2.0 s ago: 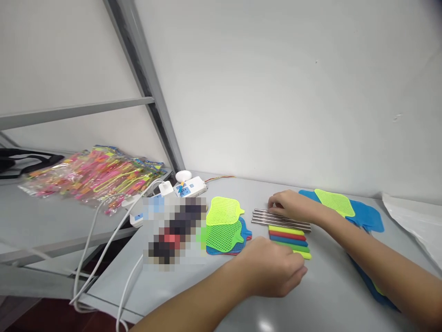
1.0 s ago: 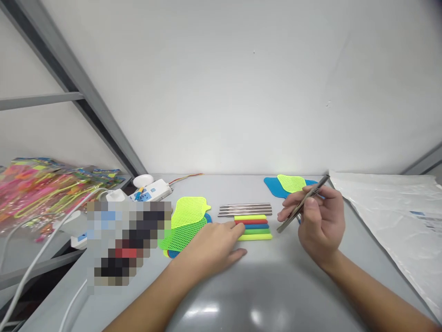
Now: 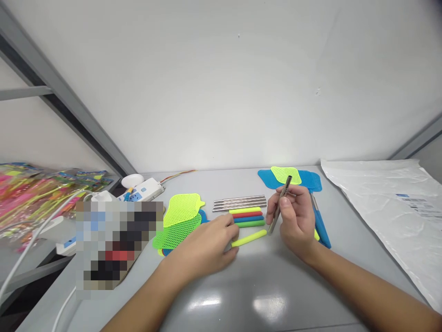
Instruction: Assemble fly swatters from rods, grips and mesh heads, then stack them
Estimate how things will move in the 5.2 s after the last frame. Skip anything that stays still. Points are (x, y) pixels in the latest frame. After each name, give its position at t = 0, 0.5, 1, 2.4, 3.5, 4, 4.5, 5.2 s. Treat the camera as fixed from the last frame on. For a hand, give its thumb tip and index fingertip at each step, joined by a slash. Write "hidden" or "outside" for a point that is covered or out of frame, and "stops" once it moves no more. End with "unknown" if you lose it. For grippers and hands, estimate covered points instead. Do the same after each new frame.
telescopic steel rod: (280, 205) (277, 208) (285, 189) (247, 206) hidden hidden hidden (221, 200)
neon yellow grip: (249, 239) (242, 228) (252, 228) hidden (244, 233) hidden hidden hidden
neon yellow mesh head: (183, 208) (183, 208) (183, 208) (183, 208) (183, 208) (183, 208) (183, 208) (194, 170)
left hand: (237, 248)/(236, 245) (248, 233)/(245, 230) (258, 235)/(254, 231) (253, 232)/(250, 236) (245, 240)/(248, 240) (243, 234)/(250, 243) unknown
right hand: (282, 200)/(280, 194) (279, 206)/(277, 198) (282, 174)/(290, 187) (237, 201)/(236, 214) (256, 163)/(263, 223) (236, 175)/(248, 225) (212, 172)/(205, 183) (188, 172)/(197, 178)

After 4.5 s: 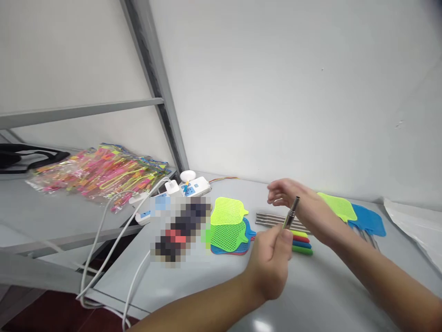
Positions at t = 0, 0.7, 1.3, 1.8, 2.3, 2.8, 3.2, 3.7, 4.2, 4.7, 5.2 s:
telescopic steel rod: hidden (281, 212) (318, 244) (325, 255) (325, 253) (326, 254) (326, 252) (321, 249) (311, 242) (321, 243) (328, 245)
neon yellow grip: hidden hidden hidden hidden hidden hidden hidden (294, 283) (289, 288) (284, 294) (278, 300)
neon yellow mesh head: (228, 211) (250, 177) (372, 209) (368, 218) (373, 220) (375, 220) (371, 219) (360, 217) (352, 215) (365, 214) (371, 216)
right hand: (283, 184)/(268, 192) (249, 179)/(252, 185) (357, 216)/(348, 230) (359, 221)/(333, 222) (364, 222)/(335, 227) (365, 222)/(338, 227) (362, 220)/(337, 228) (347, 219)/(319, 222) (336, 218)/(304, 223) (329, 224)/(299, 221) (342, 220)/(313, 228)

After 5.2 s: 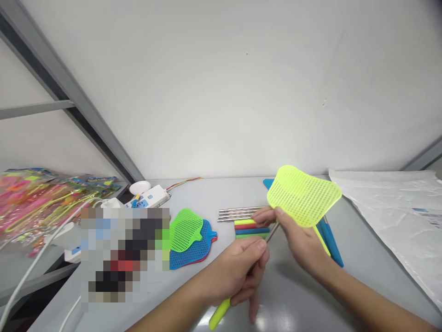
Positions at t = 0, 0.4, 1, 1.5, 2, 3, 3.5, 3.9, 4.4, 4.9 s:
telescopic steel rod: (271, 232) (283, 222) (290, 216) (296, 209) (304, 194) (334, 184) (350, 183) (359, 188) (352, 179) (354, 182)
neon yellow grip: (223, 309) (217, 310) (199, 296) hidden hidden hidden hidden hidden (235, 218) (255, 235)
neon yellow mesh head: (303, 196) (328, 171) hidden hidden hidden hidden hidden hidden hidden hidden
left hand: (266, 244)/(265, 265) (269, 247)/(264, 269) (259, 247)/(246, 267) (255, 243)/(244, 245) (244, 233)/(231, 238) (240, 230)/(230, 238) (235, 229)/(223, 237) (242, 228)/(232, 236) (234, 224)/(224, 232) (251, 238)/(249, 237)
right hand: (280, 205)/(259, 218) (299, 192)/(277, 201) unknown

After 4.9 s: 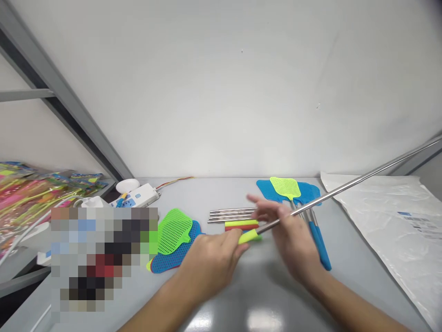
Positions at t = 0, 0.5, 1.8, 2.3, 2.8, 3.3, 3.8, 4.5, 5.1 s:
telescopic steel rod: (345, 187) (345, 198) (274, 223) (262, 209) (253, 205) (250, 214) (264, 214) (310, 212) (306, 211)
neon yellow grip: (245, 238) (236, 236) (236, 236) (222, 221) (220, 219) (225, 225) (246, 250) (317, 242) (314, 239)
neon yellow mesh head: hidden hidden (352, 194) (330, 189) (311, 182) (312, 190) (312, 161) (316, 185) (307, 187)
left hand: (240, 242)/(239, 240) (232, 240)/(236, 233) (234, 241)/(232, 236) (219, 226)/(217, 223) (219, 226)/(221, 220) (224, 229)/(227, 224) (251, 241)/(255, 262) (237, 242)/(242, 246) (236, 236)/(237, 243)
right hand: (285, 205)/(262, 203) (361, 172)/(332, 164) (298, 193)/(271, 194) (301, 188)/(273, 187) (301, 187)/(292, 186) (293, 193)/(287, 211) (255, 223)/(256, 239) (311, 208)/(322, 223) (308, 204)/(320, 227)

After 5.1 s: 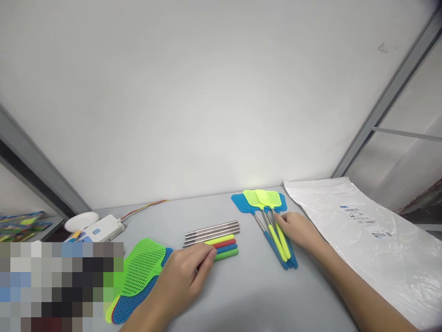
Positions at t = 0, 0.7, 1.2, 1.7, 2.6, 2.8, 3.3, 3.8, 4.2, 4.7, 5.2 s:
telescopic steel rod: (211, 228) (211, 228) (211, 229) (238, 236) (242, 224) (223, 234) (199, 249) (201, 251) (212, 244) (185, 253) (197, 255)
green grip: (222, 255) (222, 255) (222, 255) (222, 255) (221, 270) (218, 270) (223, 271) (227, 271) (224, 264) stops
left hand: (212, 256)/(213, 264) (201, 245)/(197, 259) (222, 272)/(214, 275) (219, 282)/(206, 278) (225, 273)/(223, 270) (224, 272)/(221, 266) (221, 274)/(218, 275) (233, 280)/(231, 277) (224, 274)/(216, 286) (217, 277)/(221, 282) (221, 275)/(223, 283)
right hand: (275, 212)/(287, 231) (217, 222)/(220, 227) (213, 224)/(216, 227) (254, 225)/(251, 229) (256, 228)/(254, 221) (241, 234)/(239, 226) (218, 256)/(215, 259) (226, 237)/(219, 249) (239, 201)/(243, 223) (227, 199)/(223, 231) (230, 203)/(226, 234)

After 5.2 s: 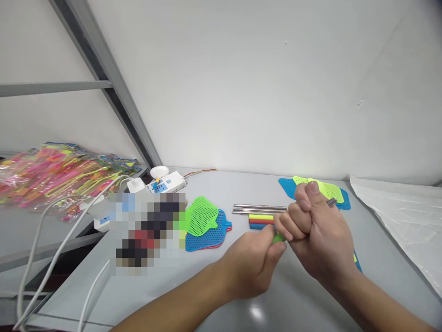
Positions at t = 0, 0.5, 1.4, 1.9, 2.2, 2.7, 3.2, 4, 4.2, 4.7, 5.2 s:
telescopic steel rod: (309, 219) (326, 218) (303, 227) (267, 240) (267, 236) (263, 244) (268, 249) (247, 275) (243, 279) (217, 259) (210, 225)
green grip: (278, 239) (294, 234) (270, 223) (252, 213) (254, 209) (254, 226) (260, 235) (219, 273) (217, 278) (228, 293) (242, 314)
left hand: (280, 245)/(279, 252) (284, 248)/(276, 256) (250, 216)/(252, 234) (243, 182)/(252, 203) (247, 180)/(251, 201) (241, 176)/(245, 200) (247, 180)/(249, 206) (200, 276)/(201, 282) (195, 285)/(191, 298) (211, 275)/(215, 284) (215, 232)/(228, 256)
right hand: (317, 177)/(304, 209) (337, 181)/(345, 199) (302, 204)/(297, 210) (260, 243)/(260, 263) (260, 238)/(258, 255) (259, 246)/(262, 267) (261, 251)/(264, 270) (244, 278)/(243, 288) (245, 282)/(239, 284) (211, 241)/(213, 257) (193, 218)/(198, 203)

